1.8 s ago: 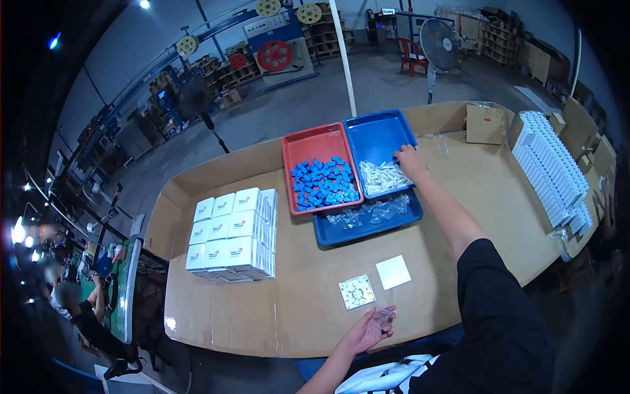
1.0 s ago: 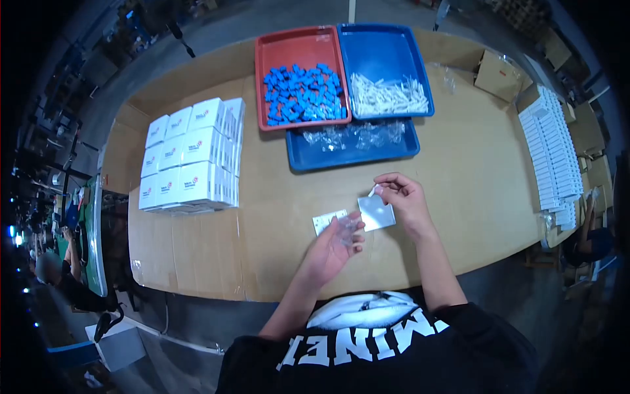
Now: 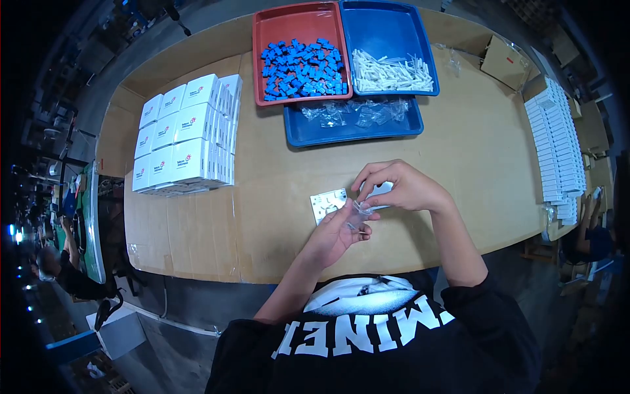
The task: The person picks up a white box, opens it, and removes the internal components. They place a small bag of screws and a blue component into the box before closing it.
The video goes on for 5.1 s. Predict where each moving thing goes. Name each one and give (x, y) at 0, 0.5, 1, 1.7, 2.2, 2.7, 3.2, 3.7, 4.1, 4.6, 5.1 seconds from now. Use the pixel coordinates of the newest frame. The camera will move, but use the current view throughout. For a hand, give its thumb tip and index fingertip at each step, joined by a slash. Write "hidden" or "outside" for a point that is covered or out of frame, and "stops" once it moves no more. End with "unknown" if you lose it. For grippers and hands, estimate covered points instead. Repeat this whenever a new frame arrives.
small clear plastic bag: (357, 217) (359, 226) (360, 222) (356, 226) (352, 231) (346, 238) (349, 234) (347, 230) (343, 219) (354, 220) (358, 226)
white wall plug: (359, 207) (362, 220) (359, 224) (355, 229) (349, 242) (345, 248) (346, 246) (348, 240) (341, 229) (351, 231) (355, 234)
small metal screw: hidden hidden hidden hidden hidden hidden (411, 48) (421, 63) (374, 189) (360, 206) hidden
left hand: (345, 200)/(368, 205) (353, 211)/(371, 218) (353, 206)/(369, 209) (351, 207)/(367, 205) (341, 214)/(368, 221) (335, 223)/(361, 225) (339, 223)/(363, 221) (336, 216)/(362, 213) (328, 203)/(353, 201) (341, 205)/(364, 207) (347, 210)/(367, 213)
right hand: (369, 205)/(365, 200) (371, 221)/(365, 220) (357, 212)/(354, 218) (351, 211)/(351, 221) (407, 97)/(403, 96) (416, 65)/(413, 61) (414, 44)/(416, 41) (427, 54)/(422, 53) (380, 188)/(374, 183) (367, 203)/(364, 198) (366, 215)/(361, 212)

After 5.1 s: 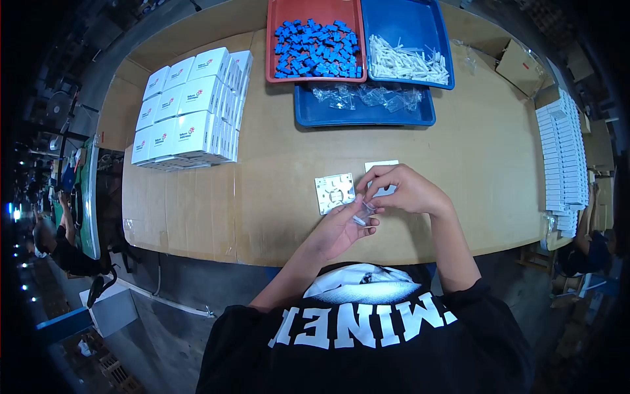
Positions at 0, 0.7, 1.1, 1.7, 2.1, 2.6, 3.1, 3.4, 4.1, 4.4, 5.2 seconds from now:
white wall plug: hidden hidden hidden hidden hidden (414, 72) (435, 59) (402, 125) (378, 189) (365, 205) hidden
left hand: (354, 195)/(374, 200) (353, 195)/(370, 197) (352, 194)/(370, 195) (357, 197)/(372, 196) (346, 192)/(373, 198) (347, 200)/(369, 203) (345, 198)/(368, 201) (348, 196)/(369, 198) (353, 193)/(375, 198) (355, 197)/(373, 202) (360, 210)/(375, 197)
right hand: (373, 201)/(368, 198) (361, 198)/(360, 203) (359, 194)/(350, 200) (355, 200)/(360, 215) (393, 123)/(386, 126) (416, 75)/(415, 70) (434, 58)/(433, 56) (409, 127)/(406, 122) (383, 190)/(379, 184) (374, 202)/(366, 200) (368, 197)/(362, 200)

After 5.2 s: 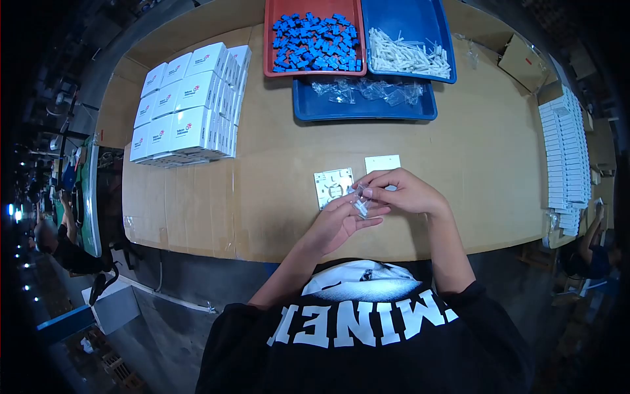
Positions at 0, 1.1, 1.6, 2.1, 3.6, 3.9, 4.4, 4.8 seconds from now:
small clear plastic bag: (361, 204) (361, 201) (362, 211) (350, 205) (355, 200) (355, 204) (361, 192) (358, 190)
small metal screw: hidden hidden hidden (439, 38) (361, 194) hidden hidden hidden
left hand: (359, 206)/(375, 192) (353, 191)/(372, 191) (357, 203)/(373, 198) (345, 198)/(360, 192) (348, 188)/(365, 190) (346, 186)/(366, 189) (353, 193)/(367, 193) (352, 187)/(350, 182)
right hand: (367, 192)/(361, 196) (380, 167)/(369, 172) (440, 58)/(437, 51) (442, 38)/(441, 32) (366, 196)/(363, 192) (369, 203)/(366, 202) (367, 188)/(365, 182) (364, 187)/(365, 168)

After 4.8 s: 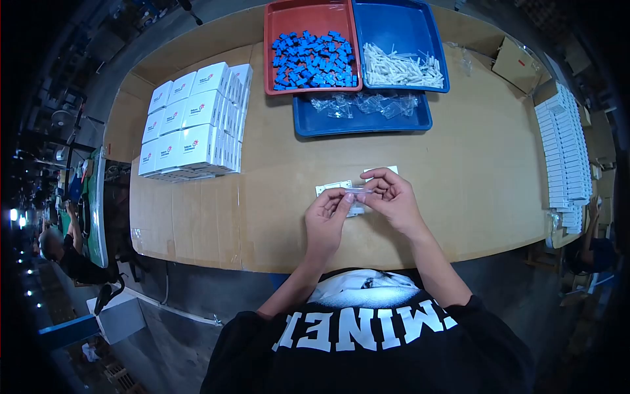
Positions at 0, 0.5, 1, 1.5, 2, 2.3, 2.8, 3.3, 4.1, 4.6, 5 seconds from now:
right hand: (361, 197)/(362, 179) (362, 195)/(360, 190) (363, 192)/(361, 187) (364, 194)/(362, 192) (357, 197)/(356, 192) (358, 199)/(357, 194) (358, 199)/(357, 193) (364, 195)/(362, 193) (375, 197)/(367, 190) (364, 203)/(358, 183) (360, 201)/(359, 194)

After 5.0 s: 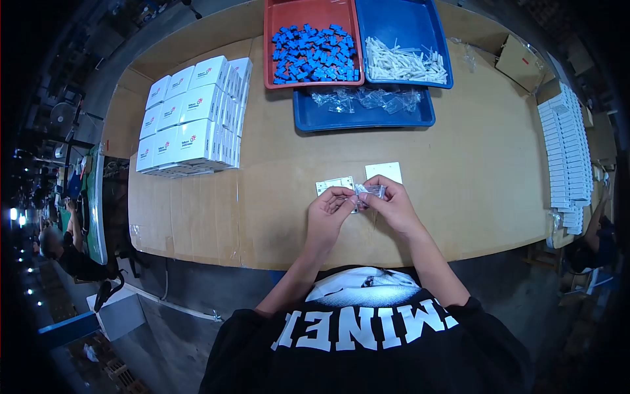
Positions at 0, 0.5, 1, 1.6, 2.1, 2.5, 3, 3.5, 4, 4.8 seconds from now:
small clear plastic bag: (368, 193) (365, 193) (365, 192) (365, 190) (356, 194) (354, 194) (352, 197) (348, 201) (339, 196) (339, 200)
left hand: (353, 200)/(351, 194) (349, 198)/(349, 192) (354, 199)/(354, 194) (356, 199)/(354, 195) (348, 196)/(341, 191) (348, 197)/(340, 191) (346, 200)/(351, 199) (336, 194)/(345, 189) (329, 199)/(329, 193) (330, 221)/(328, 206)
right hand: (362, 198)/(361, 191) (359, 201)/(357, 185) (361, 200)/(358, 180) (366, 194)/(361, 179) (361, 195)/(359, 182) (360, 197)/(359, 183) (364, 195)/(362, 191) (363, 193)/(354, 189) (355, 199)/(350, 191) (351, 207)/(350, 202)

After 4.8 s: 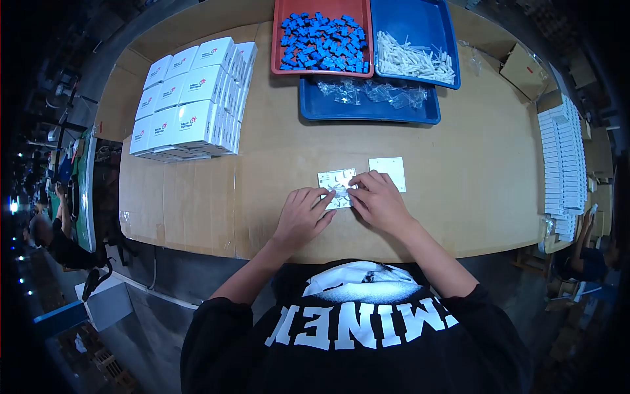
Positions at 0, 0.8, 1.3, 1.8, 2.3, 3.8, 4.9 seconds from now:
small blue connector: hidden hidden hidden hidden outside (331, 174) (326, 173)
left hand: (332, 213)/(331, 197) (341, 210)/(326, 174) (348, 211)/(330, 178) (348, 212)/(329, 178) (349, 211)/(330, 179) (343, 209)/(320, 170) (337, 206)/(320, 170)
right hand: (354, 199)/(354, 194) (369, 67)/(367, 62) (353, 19)/(344, 14) (360, 18)/(358, 12) (433, 15)/(445, 8) (337, 184)/(335, 168) (330, 194)/(328, 177)

